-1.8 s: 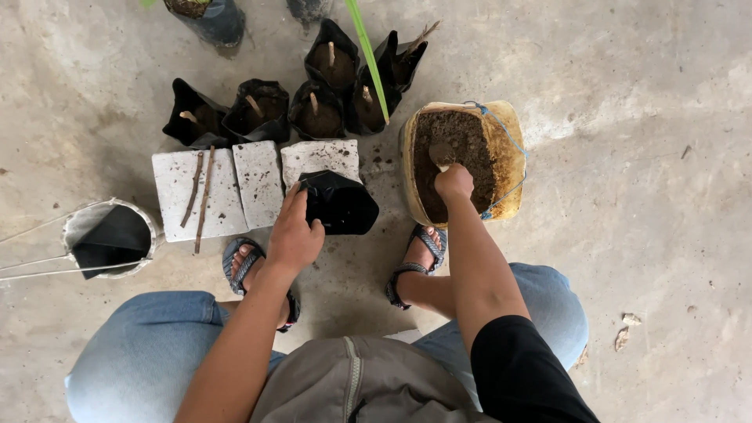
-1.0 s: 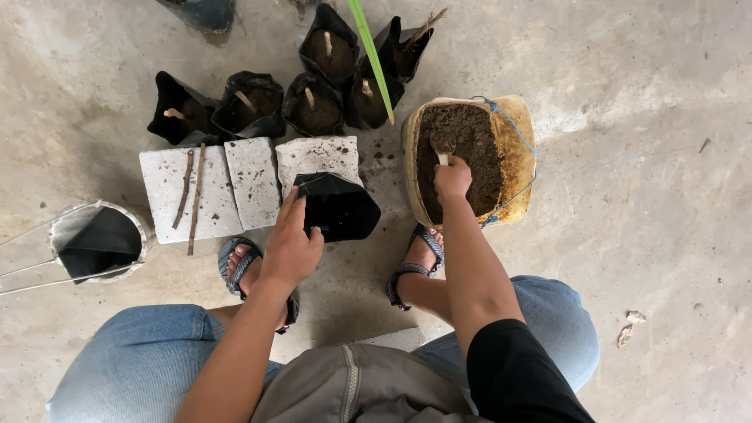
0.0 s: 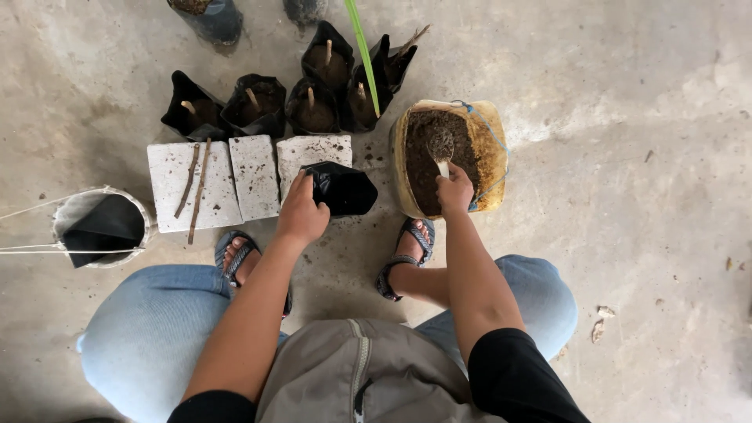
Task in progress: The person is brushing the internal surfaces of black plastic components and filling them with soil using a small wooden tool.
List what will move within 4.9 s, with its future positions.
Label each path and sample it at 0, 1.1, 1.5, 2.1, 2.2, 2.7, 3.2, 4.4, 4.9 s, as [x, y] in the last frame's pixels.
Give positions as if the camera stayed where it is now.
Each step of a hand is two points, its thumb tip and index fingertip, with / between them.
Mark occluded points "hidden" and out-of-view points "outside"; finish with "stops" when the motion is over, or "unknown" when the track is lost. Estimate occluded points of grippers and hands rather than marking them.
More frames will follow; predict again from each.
small scoop with pale handle: [442, 157] [355, 191] [349, 182] [441, 175] [433, 175] [417, 165] [420, 163] [429, 177] [351, 192]
left hand: [321, 202]/[309, 174] [323, 209]/[312, 176] [318, 209]/[306, 174] [319, 209]/[305, 173] [320, 208]/[306, 171] [322, 205]/[306, 170] [324, 203]/[308, 167] [313, 213]/[303, 176] [308, 213]/[300, 177]
right hand: [441, 178]/[448, 166] [376, 216]/[369, 194] [379, 216]/[366, 194] [449, 189]/[450, 190] [440, 190]/[440, 196] [426, 170]/[421, 178] [427, 174]/[426, 167] [441, 205]/[440, 188] [375, 213]/[368, 194]

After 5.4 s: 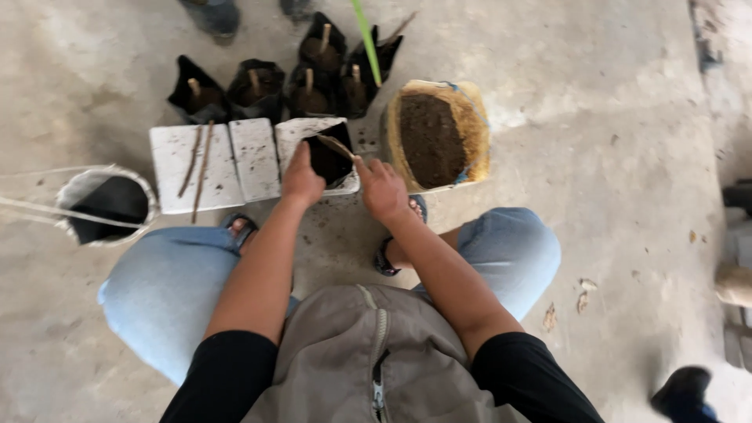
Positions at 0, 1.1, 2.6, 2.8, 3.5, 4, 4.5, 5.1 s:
small scoop with pale handle: [343, 150] [427, 153] [434, 144] [434, 147] [435, 150] [433, 153] [398, 145] [342, 152]
right hand: [370, 181]/[356, 159] [430, 161]/[428, 171] [439, 163]/[440, 153] [439, 166]/[440, 158] [439, 174]/[438, 164] [440, 175]/[439, 165] [411, 171]/[409, 154] [364, 176]/[357, 157]

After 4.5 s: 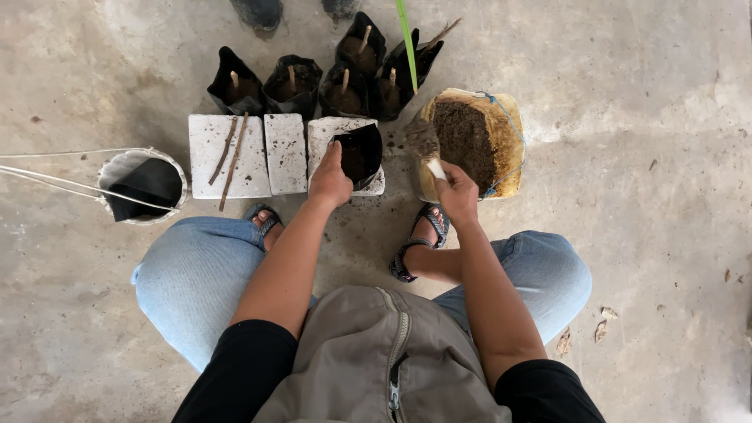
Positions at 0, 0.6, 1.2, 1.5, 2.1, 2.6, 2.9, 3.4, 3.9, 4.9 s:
small scoop with pale handle: [429, 154] [371, 155] [383, 147] [476, 154] [448, 164] [438, 153] [438, 152] [437, 152] [449, 144] [385, 169]
right hand: [439, 182]/[439, 163] [391, 181]/[385, 161] [401, 179]/[395, 156] [478, 175]/[480, 165] [452, 171]/[453, 170] [444, 157]/[443, 155] [446, 161]/[442, 156] [445, 161]/[441, 153] [453, 166]/[453, 155] [411, 189]/[399, 170]

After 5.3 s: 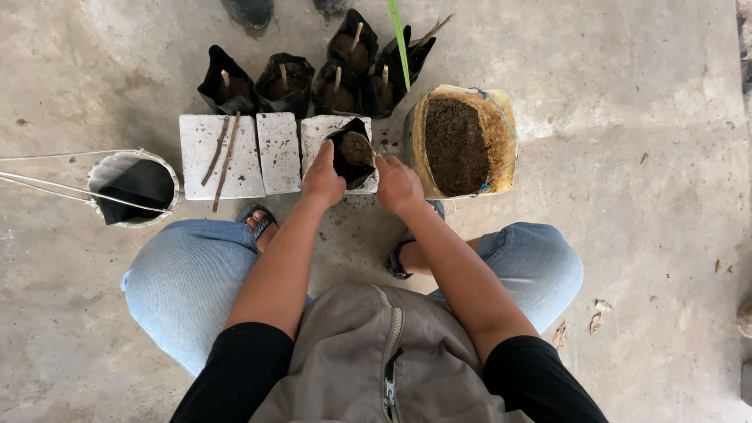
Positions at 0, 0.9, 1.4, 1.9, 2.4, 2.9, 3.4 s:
small scoop with pale handle: [363, 153] [384, 157] [347, 154] [353, 157] [361, 160] [352, 153] [351, 161]
right hand: [385, 179]/[377, 157] [405, 180]/[398, 160] [363, 175]/[352, 157] [362, 177]/[360, 166] [369, 176]/[372, 166] [362, 176]/[361, 163] [367, 180]/[356, 164]

